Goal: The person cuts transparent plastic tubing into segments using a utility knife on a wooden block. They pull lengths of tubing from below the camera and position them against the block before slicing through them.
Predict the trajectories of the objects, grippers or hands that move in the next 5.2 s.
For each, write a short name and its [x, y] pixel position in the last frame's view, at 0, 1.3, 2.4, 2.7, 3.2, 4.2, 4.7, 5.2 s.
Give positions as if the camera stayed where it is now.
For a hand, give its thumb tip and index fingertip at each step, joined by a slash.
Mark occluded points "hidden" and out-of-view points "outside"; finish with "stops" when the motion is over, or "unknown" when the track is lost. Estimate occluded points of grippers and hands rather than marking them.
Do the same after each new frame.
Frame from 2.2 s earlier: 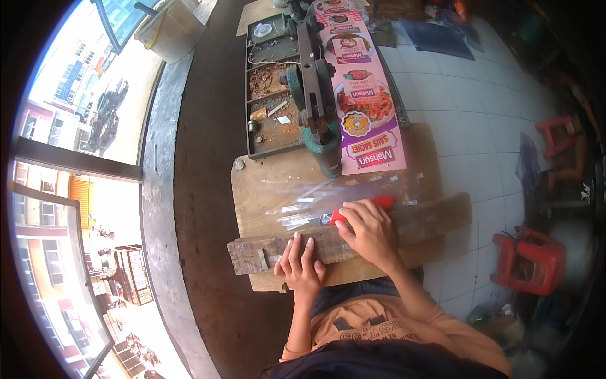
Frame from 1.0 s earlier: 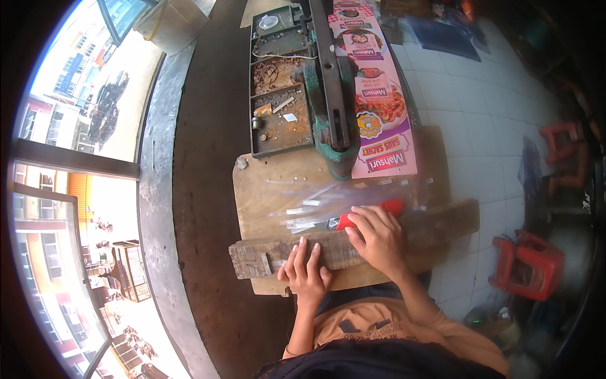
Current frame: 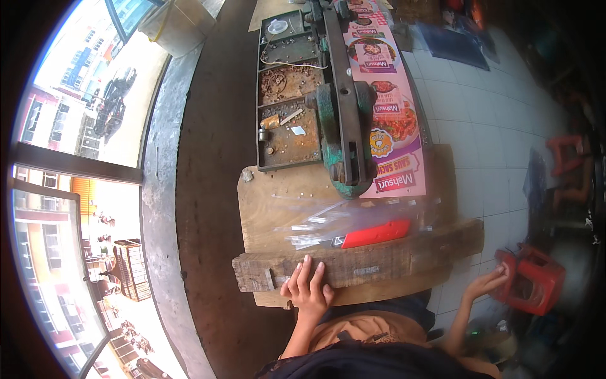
bundle of long transparent plastic tubing: hidden hidden hidden hidden hidden [491, 198] [486, 177] hidden
left hand: [326, 282]/[320, 264] [328, 283]/[322, 265] [325, 281]/[319, 261] [322, 277]/[317, 257] [320, 277]/[315, 256] [475, 209]/[481, 189] [485, 192]/[481, 189] [500, 208]/[497, 203]
right hand: [499, 270]/[500, 264] [443, 249]/[447, 246] [514, 233]/[515, 227] [521, 230]/[523, 221] [524, 215]/[526, 208] [499, 198]/[496, 192] [485, 187]/[479, 187] [456, 218]/[454, 221]

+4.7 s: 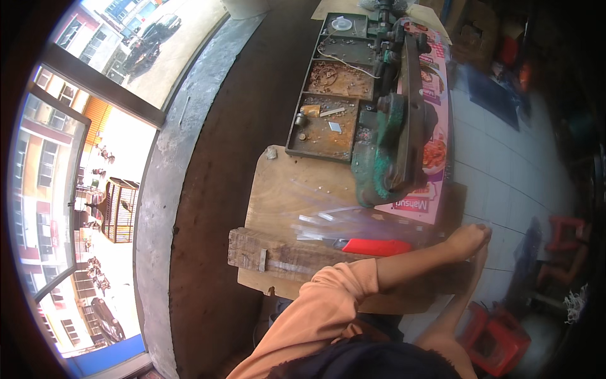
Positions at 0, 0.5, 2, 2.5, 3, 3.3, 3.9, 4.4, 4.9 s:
bundle of long transparent plastic tubing: [487, 228] hidden [580, 251] hidden [552, 240] [481, 300] [420, 263] [420, 244] [372, 321]
left hand: [483, 241]/[481, 237] [493, 259]/[492, 254] [493, 249]/[502, 231] [551, 243]/[547, 241] [561, 210]/[564, 200] [455, 359]/[479, 300] [131, 225]/[140, 261] [265, 288]/[292, 289] [378, 307]/[379, 301]
right hand: [482, 237]/[477, 236] [445, 258]/[442, 260] unknown

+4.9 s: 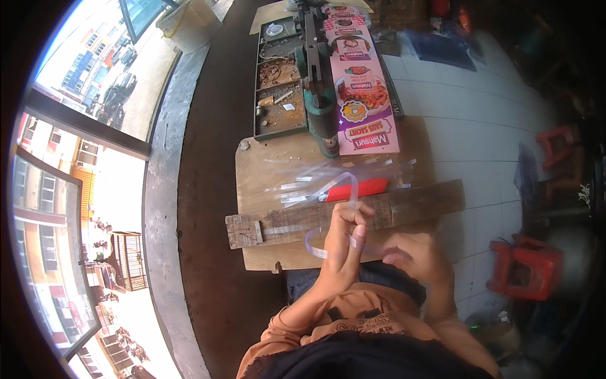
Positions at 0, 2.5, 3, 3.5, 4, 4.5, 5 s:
bundle of long transparent plastic tubing: [369, 249] [356, 344] [337, 366] [360, 331] [321, 287] [363, 269] [354, 263]
left hand: [365, 228]/[363, 221] [152, 281]/[167, 268] [122, 300]/[133, 279] [115, 265]/[133, 247] [334, 241]/[360, 265] [310, 230]/[327, 232] [262, 232]/[286, 221]

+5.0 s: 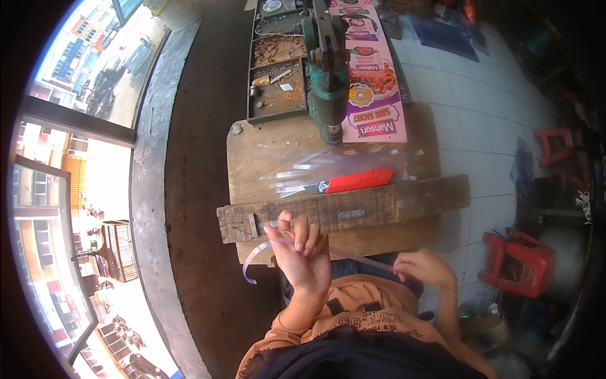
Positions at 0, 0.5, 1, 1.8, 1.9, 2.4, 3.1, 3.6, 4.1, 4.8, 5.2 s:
bundle of long transparent plastic tubing: [358, 259] [353, 234] [365, 238] [360, 232] [357, 233] [362, 247] [363, 246] [360, 248] [358, 242] [309, 240] [268, 228]
left hand: [260, 226]/[287, 215] [386, 241]/[402, 247] [393, 262]/[403, 255] [363, 248]/[371, 210] [357, 245]/[365, 210] [346, 249]/[361, 233] [360, 252]/[366, 221] [357, 253]/[336, 226] [347, 244]/[330, 237] [303, 247]/[296, 250] [262, 239]/[252, 237]
right hand: [398, 269]/[397, 268] [359, 282]/[361, 265] [385, 259]/[384, 252] [396, 253]/[384, 260] [387, 252]/[379, 261] [380, 253]/[382, 257] [372, 255]/[381, 237] [373, 255]/[380, 236] [370, 247]/[373, 229] [318, 240]/[318, 236] [278, 228]/[279, 225]

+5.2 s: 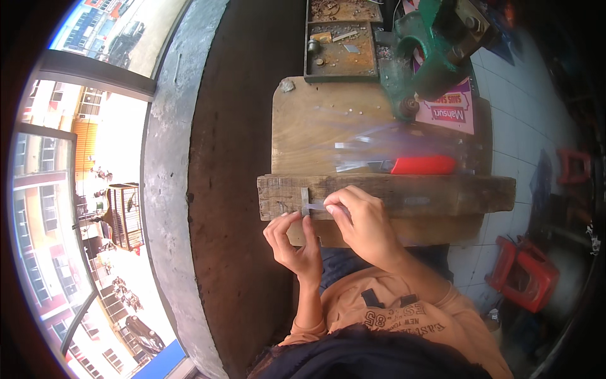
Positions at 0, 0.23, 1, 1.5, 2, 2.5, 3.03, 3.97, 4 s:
bundle of long transparent plastic tubing: [319, 207] [320, 204] [319, 203] [325, 207] [406, 206] stops
left hand: [306, 218]/[296, 215] [308, 215]/[299, 211] [310, 219]/[302, 211] [325, 234]/[319, 202] [325, 241]/[346, 207] [325, 241]/[347, 208] [324, 244]/[352, 210] [319, 229]/[368, 204] [319, 228]/[368, 204]
right hand: [332, 207]/[333, 204] [331, 204]/[331, 197] [330, 205]/[332, 200] [332, 203]/[340, 199] [482, 203]/[482, 199] [479, 199]/[474, 197] [477, 202]/[466, 194] [475, 204]/[460, 200] [475, 204]/[460, 200]

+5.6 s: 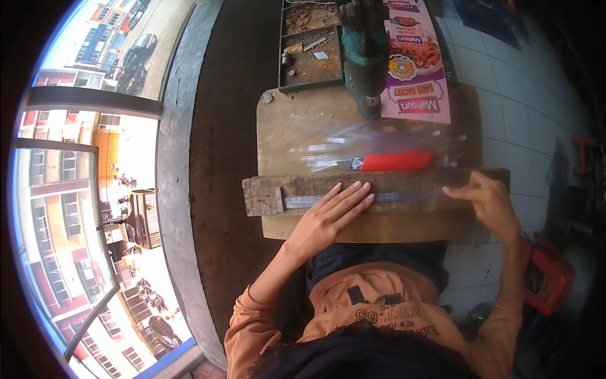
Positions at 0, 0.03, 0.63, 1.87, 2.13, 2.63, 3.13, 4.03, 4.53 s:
red utility knife: [394, 161] [394, 161] [394, 161] [394, 161] [426, 157] [429, 161] [444, 159] [462, 252] [449, 243]
bundle of long transparent plastic tubing: [388, 197] [388, 197] [396, 198] [376, 202] [371, 200] [376, 201] [366, 200] [386, 199] [385, 200]
left hand: [346, 219]/[369, 194] [344, 219]/[367, 195] [368, 211]/[393, 201] [415, 208]/[433, 204] [418, 205]/[439, 198] [418, 205]/[443, 197] [419, 202]/[445, 195] [415, 204]/[444, 196] [414, 208]/[444, 197]
right hand: [469, 193]/[448, 187] [469, 194]/[448, 188] [467, 194]/[444, 191] [440, 170]/[440, 162] [441, 160]/[443, 149] [422, 171]/[421, 159] [470, 159]/[469, 149] [459, 268]/[442, 256] [430, 246]/[442, 229]

